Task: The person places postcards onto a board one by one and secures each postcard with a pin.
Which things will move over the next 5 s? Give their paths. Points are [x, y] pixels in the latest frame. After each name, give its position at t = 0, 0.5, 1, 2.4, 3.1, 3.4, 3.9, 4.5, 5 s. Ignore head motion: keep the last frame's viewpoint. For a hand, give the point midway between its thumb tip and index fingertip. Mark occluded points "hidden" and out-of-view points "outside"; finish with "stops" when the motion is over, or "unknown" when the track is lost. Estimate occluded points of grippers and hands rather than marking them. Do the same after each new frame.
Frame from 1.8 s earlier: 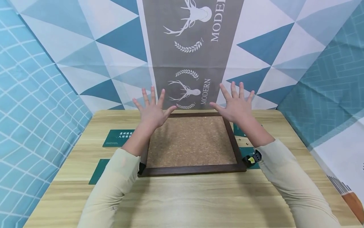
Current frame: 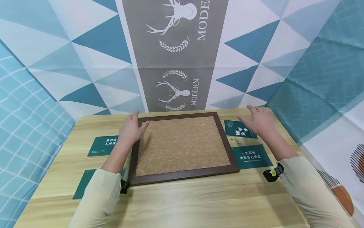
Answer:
green postcard with large white calligraphy: [241, 129] [241, 129] [241, 129] [236, 128] [237, 127] [238, 126] [238, 126] [240, 125] [234, 122]
left hand: [138, 116] [136, 121] [134, 127] [132, 135] stops
right hand: [242, 111] [251, 121] [253, 129] [251, 139] [252, 137] [253, 135] [255, 128] [256, 126] [250, 123]

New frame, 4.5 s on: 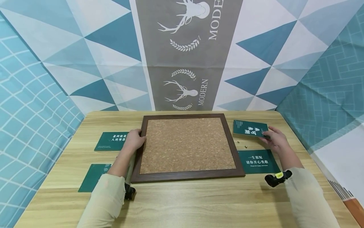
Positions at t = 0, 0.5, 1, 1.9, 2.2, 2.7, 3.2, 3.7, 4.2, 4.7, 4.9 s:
green postcard with large white calligraphy: [251, 129] [246, 126] [239, 123] [228, 123] [225, 122] [215, 122] [209, 122] [203, 123] [198, 123] [191, 123] [189, 123]
right hand: [264, 130] [259, 126] [252, 124] [241, 122] [238, 122] [228, 121] [221, 121] [216, 121] [210, 121] [203, 121] [201, 121]

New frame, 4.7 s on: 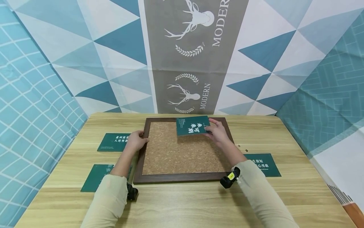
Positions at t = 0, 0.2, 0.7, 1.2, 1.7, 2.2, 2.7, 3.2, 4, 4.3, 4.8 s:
green postcard with large white calligraphy: [193, 125] [191, 126] [187, 127] [183, 127] [180, 129] [177, 129] [173, 131] [173, 132] [170, 133] stops
right hand: [205, 124] [203, 124] [197, 125] [193, 125] [190, 126] [186, 128] [182, 129] [183, 130] [181, 133] stops

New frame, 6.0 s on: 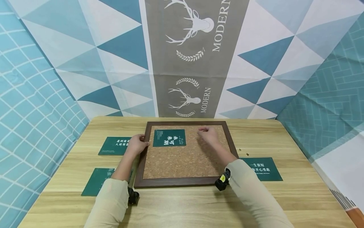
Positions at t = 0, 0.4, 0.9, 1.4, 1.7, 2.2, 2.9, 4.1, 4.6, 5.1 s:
right hand: [195, 131] [204, 130] [212, 130] [222, 130] [228, 132] [236, 134] [241, 141] [238, 149] stops

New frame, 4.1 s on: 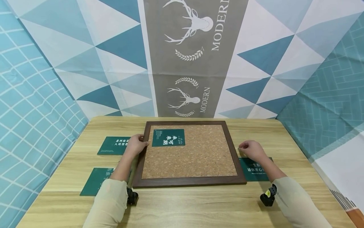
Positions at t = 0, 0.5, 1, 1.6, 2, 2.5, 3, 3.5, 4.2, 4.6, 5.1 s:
small brass pin: [239, 148] [239, 149] [239, 149] [239, 144] [237, 141] [233, 140] [227, 140] [224, 138] [217, 137] [214, 137] [211, 137]
right hand: [238, 149] [237, 150] [237, 150] [238, 145] [235, 142] [231, 141] [226, 141] [221, 139] [215, 138] [211, 138] [207, 137]

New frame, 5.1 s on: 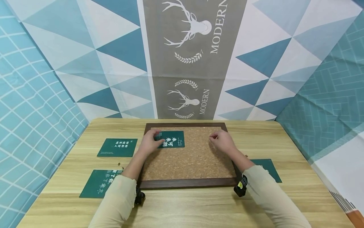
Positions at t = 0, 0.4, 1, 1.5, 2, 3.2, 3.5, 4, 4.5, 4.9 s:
small brass pin: [210, 138] [208, 138] [206, 138] [202, 139] [197, 140] [186, 141] [184, 141] [184, 144] stops
left hand: [159, 135] [160, 137] [162, 141] stops
right hand: [207, 139] [205, 140] [203, 139] [199, 139] [194, 140] [183, 143] [182, 143] [181, 145] stops

